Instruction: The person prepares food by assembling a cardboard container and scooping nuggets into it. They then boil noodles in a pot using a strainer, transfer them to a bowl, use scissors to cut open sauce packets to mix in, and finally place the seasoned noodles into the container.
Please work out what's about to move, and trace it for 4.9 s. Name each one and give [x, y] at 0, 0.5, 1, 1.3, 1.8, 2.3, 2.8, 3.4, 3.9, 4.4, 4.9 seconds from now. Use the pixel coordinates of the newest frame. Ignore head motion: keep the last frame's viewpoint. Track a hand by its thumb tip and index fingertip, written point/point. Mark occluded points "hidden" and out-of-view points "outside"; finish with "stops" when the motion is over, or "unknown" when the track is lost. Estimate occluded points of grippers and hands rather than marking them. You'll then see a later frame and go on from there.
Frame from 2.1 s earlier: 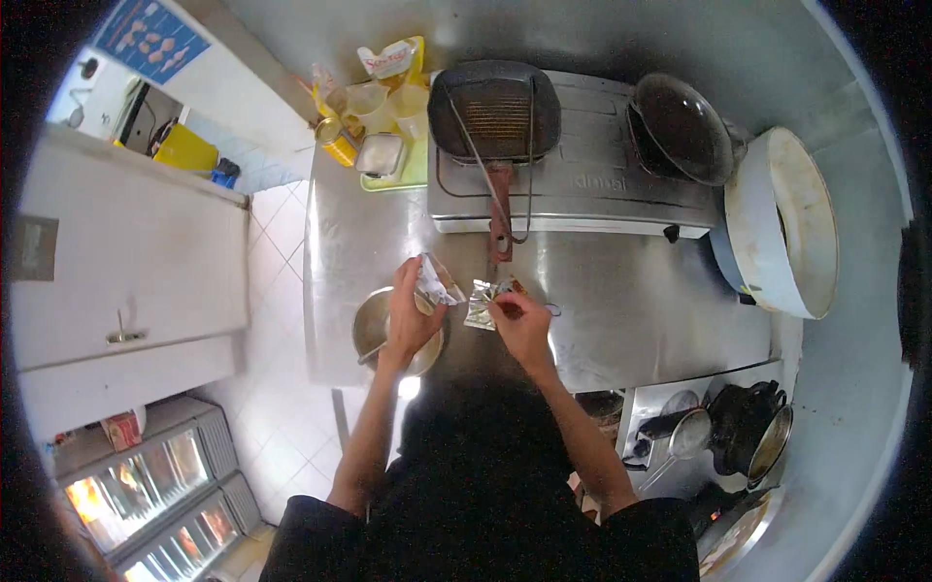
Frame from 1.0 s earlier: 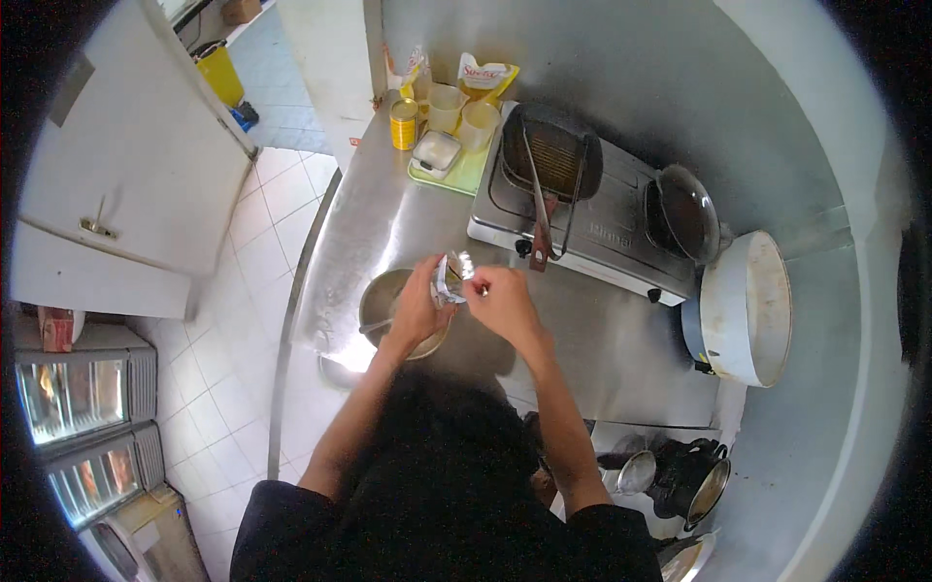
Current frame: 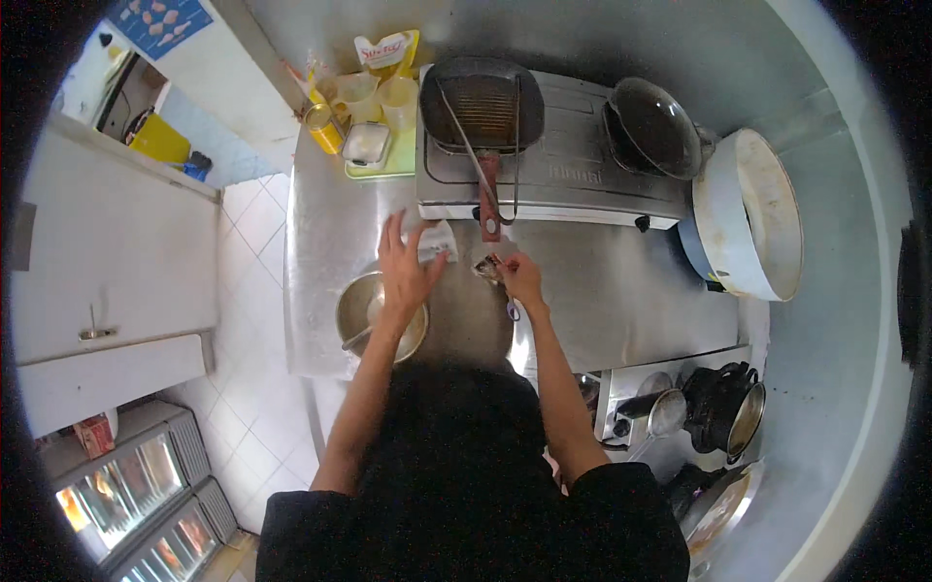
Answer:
black and orange sauce sachet: [488, 268] [502, 307] [484, 314] [449, 320] [417, 318] [408, 332] [409, 347] [418, 352] [443, 360] [414, 334] [402, 342]
purple-handled scissors: [511, 304] [511, 304] [511, 304] [511, 304] [511, 302] [469, 381] [461, 375] [454, 367] [466, 351] [529, 308] [532, 312]
left hand: [442, 252]/[427, 219] [486, 291]/[486, 288] [468, 294]/[474, 294] [429, 303]/[435, 305] [414, 323]/[404, 302] [400, 332]/[393, 309] [400, 345]/[395, 321] [410, 350]/[405, 329] [435, 345]/[441, 325] [402, 337]/[402, 319] [388, 348]/[386, 345]
right hand: [498, 264]/[508, 264] [504, 296]/[504, 289] [488, 302]/[488, 295] [491, 312]/[493, 307] [513, 319]/[514, 307] [463, 395]/[467, 344] [455, 395]/[463, 348] [453, 396]/[470, 345] [461, 385]/[486, 339] [533, 325]/[548, 305] [406, 350]/[405, 355]

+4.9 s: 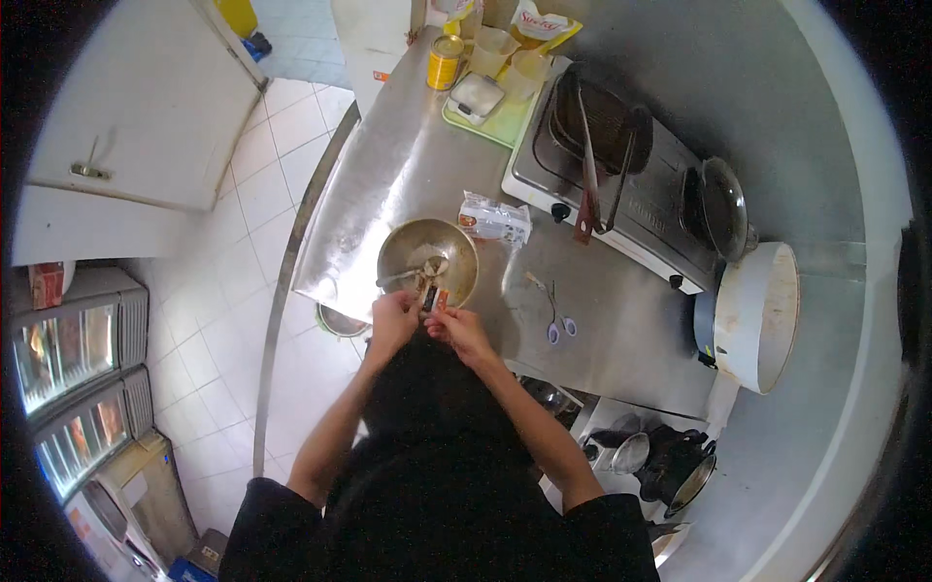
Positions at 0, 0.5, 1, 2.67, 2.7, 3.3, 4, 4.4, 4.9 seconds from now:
instant noodle wrapper: [495, 220] [495, 220] [495, 220] [495, 220] [495, 220] [504, 225] [513, 239] [441, 305] [210, 387]
left hand: [417, 301]/[414, 297] [435, 300]/[434, 290] [427, 300]/[427, 296] [396, 288]/[395, 292] [392, 278]/[391, 280] [490, 248]/[515, 202] [534, 251]/[508, 221] [460, 309]/[431, 280] [242, 392]/[206, 371]
right hand: [434, 309]/[428, 314] [440, 291]/[430, 294] [430, 294]/[428, 293] [434, 293]/[432, 292] [437, 295]/[436, 292] [518, 232]/[518, 229] [518, 283]/[520, 274] [543, 320]/[543, 318] [228, 392]/[220, 384]

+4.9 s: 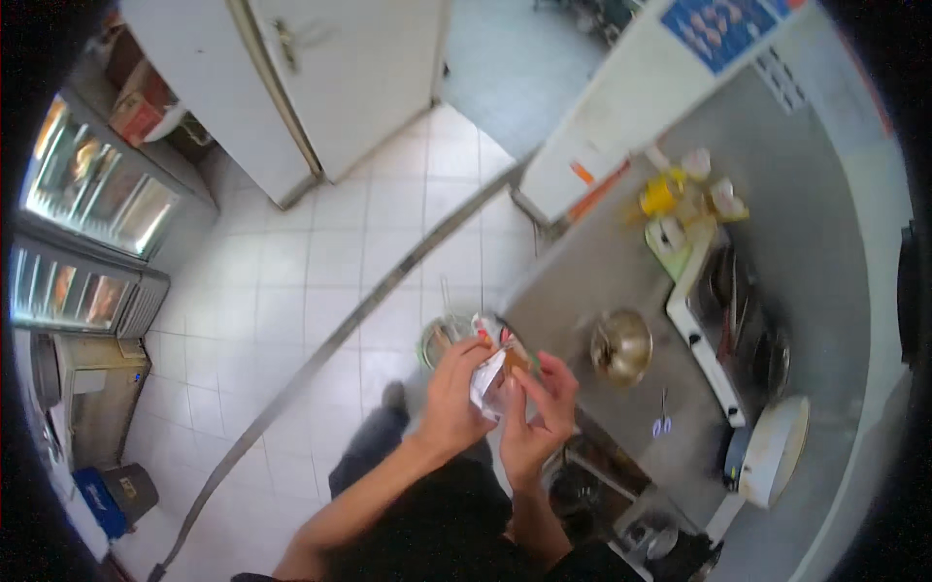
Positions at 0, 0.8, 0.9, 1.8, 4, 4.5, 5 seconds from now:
instant noodle wrapper: [495, 371] [427, 78] [455, 56] outside hidden hidden hidden
left hand: [502, 389]/[491, 350] [400, 111]/[383, 73] [384, 97]/[365, 68] [405, 61]/[392, 71] [509, 402]/[524, 401] [619, 508]/[623, 497] [610, 506]/[613, 497]
right hand: [510, 383]/[517, 372] [436, 86]/[444, 85] [461, 61]/[467, 62] outside [329, 444]/[332, 449] [615, 543]/[625, 553] [617, 544]/[622, 545]

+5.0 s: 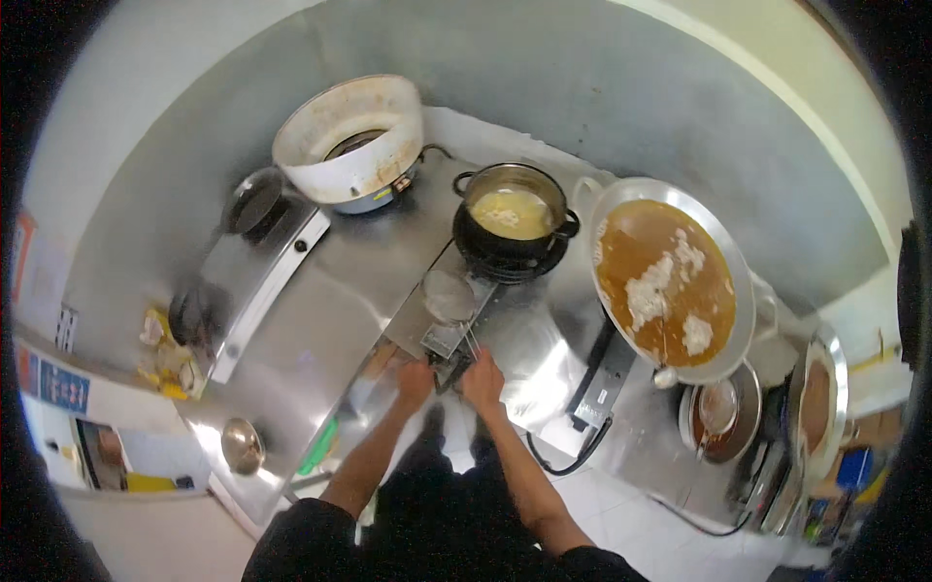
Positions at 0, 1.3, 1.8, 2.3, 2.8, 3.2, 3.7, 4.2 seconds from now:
steel mixing bowl: [242, 445] [290, 376] [358, 277] [376, 268] [385, 276] [390, 276] [369, 251] [376, 205]
wire mesh strainer: [449, 297] [495, 192] [537, 209] [507, 189] [528, 188] [546, 165] [571, 112] [567, 129]
yellow cooked noodles: [507, 217] [507, 217] [507, 217] [504, 191] [523, 184] [532, 160] [542, 102] [542, 120]
left hand: [435, 372]/[426, 369] [293, 416]/[295, 418] [358, 324]/[359, 323] [355, 275]/[345, 265] [360, 284]/[355, 278] [362, 290]/[359, 288] [342, 268]/[337, 275] [343, 222]/[346, 228]
right hand: [473, 366]/[480, 352] [549, 229]/[547, 219] [565, 237]/[563, 241] [536, 217]/[530, 224] [563, 244]/[554, 247] [582, 224]/[571, 228] [628, 178]/[616, 178] [622, 194]/[610, 195]

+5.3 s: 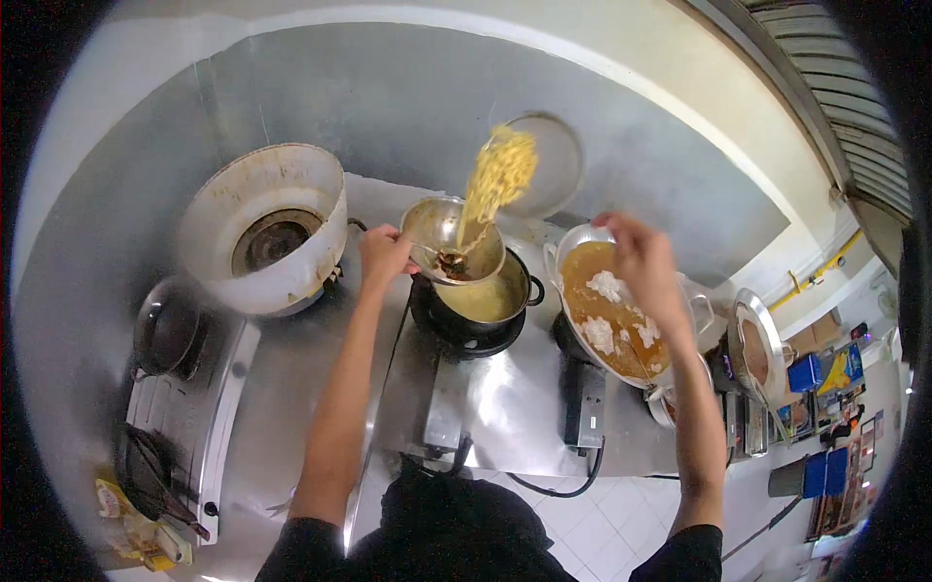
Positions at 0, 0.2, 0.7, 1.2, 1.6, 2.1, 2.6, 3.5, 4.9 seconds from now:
steel mixing bowl: [453, 242] [457, 244] [439, 265] [366, 332] [336, 393] [341, 382] [353, 387] [371, 343] [433, 270]
metal spoon: [422, 249] [427, 253] [409, 274] [340, 353] hidden hidden hidden [358, 366] hidden
wire mesh strainer: [536, 164] [480, 212] [508, 225] [503, 278] [457, 283] [485, 294] [463, 274] [519, 260] [489, 225]
yellow cooked noodles: [501, 172] [461, 246] [444, 273] [369, 328] [338, 387] [343, 378] [353, 382] [365, 343] [435, 286]
left hand: [407, 233]/[404, 242] [411, 236]/[408, 244] [388, 257]/[387, 265] [321, 355]/[322, 362] [302, 415]/[303, 420] [310, 408]/[308, 415] [322, 412]/[325, 418] [333, 370]/[335, 376] [390, 278]/[390, 286]
right hand: [616, 235]/[598, 224] [563, 290]/[548, 258] [568, 275]/[560, 267] [530, 306]/[526, 302] [494, 298]/[489, 302] [522, 315]/[522, 314] [494, 293]/[496, 296] [574, 311]/[567, 305] [573, 297]/[561, 279]

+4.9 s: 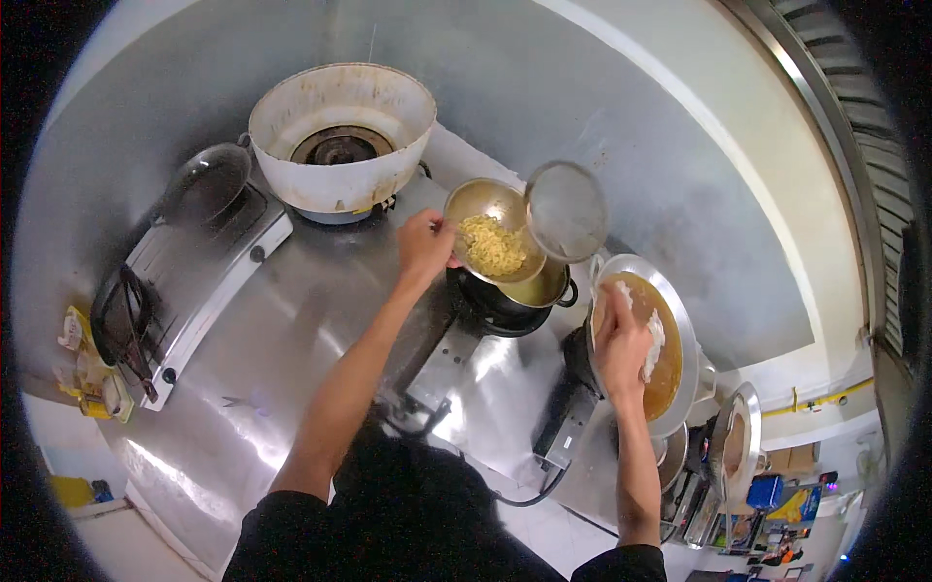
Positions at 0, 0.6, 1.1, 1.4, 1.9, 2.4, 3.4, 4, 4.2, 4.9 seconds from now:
steel mixing bowl: [494, 231] [347, 334] [340, 330] [341, 324] [352, 328] [362, 312] [328, 331] [332, 341] [330, 337] [358, 335]
wire mesh strainer: [565, 211] [532, 259] [525, 259] [550, 273] [507, 259] [542, 269] [537, 272] [507, 254] [521, 254] [525, 291]
yellow cooked noodles: [492, 244] [350, 339] [346, 335] [347, 328] [355, 332] [367, 316] [331, 337] [336, 343] [335, 341] [359, 337]
left hand: [451, 222]/[448, 229] [307, 350]/[304, 354] [300, 352]/[298, 356] [303, 341]/[300, 343] [312, 344]/[314, 349] [325, 329]/[318, 333] [291, 351]/[293, 357] [297, 355]/[291, 365] [295, 353]/[292, 363] [319, 344]/[315, 353]
right hand: [613, 308]/[609, 287] [536, 299]/[539, 298] [556, 303]/[546, 304] [567, 310]/[564, 310] [536, 279]/[529, 280] [565, 310]/[560, 310] [556, 311]/[557, 309] [523, 278]/[522, 284] [541, 301]/[532, 297] [544, 286]/[549, 287]

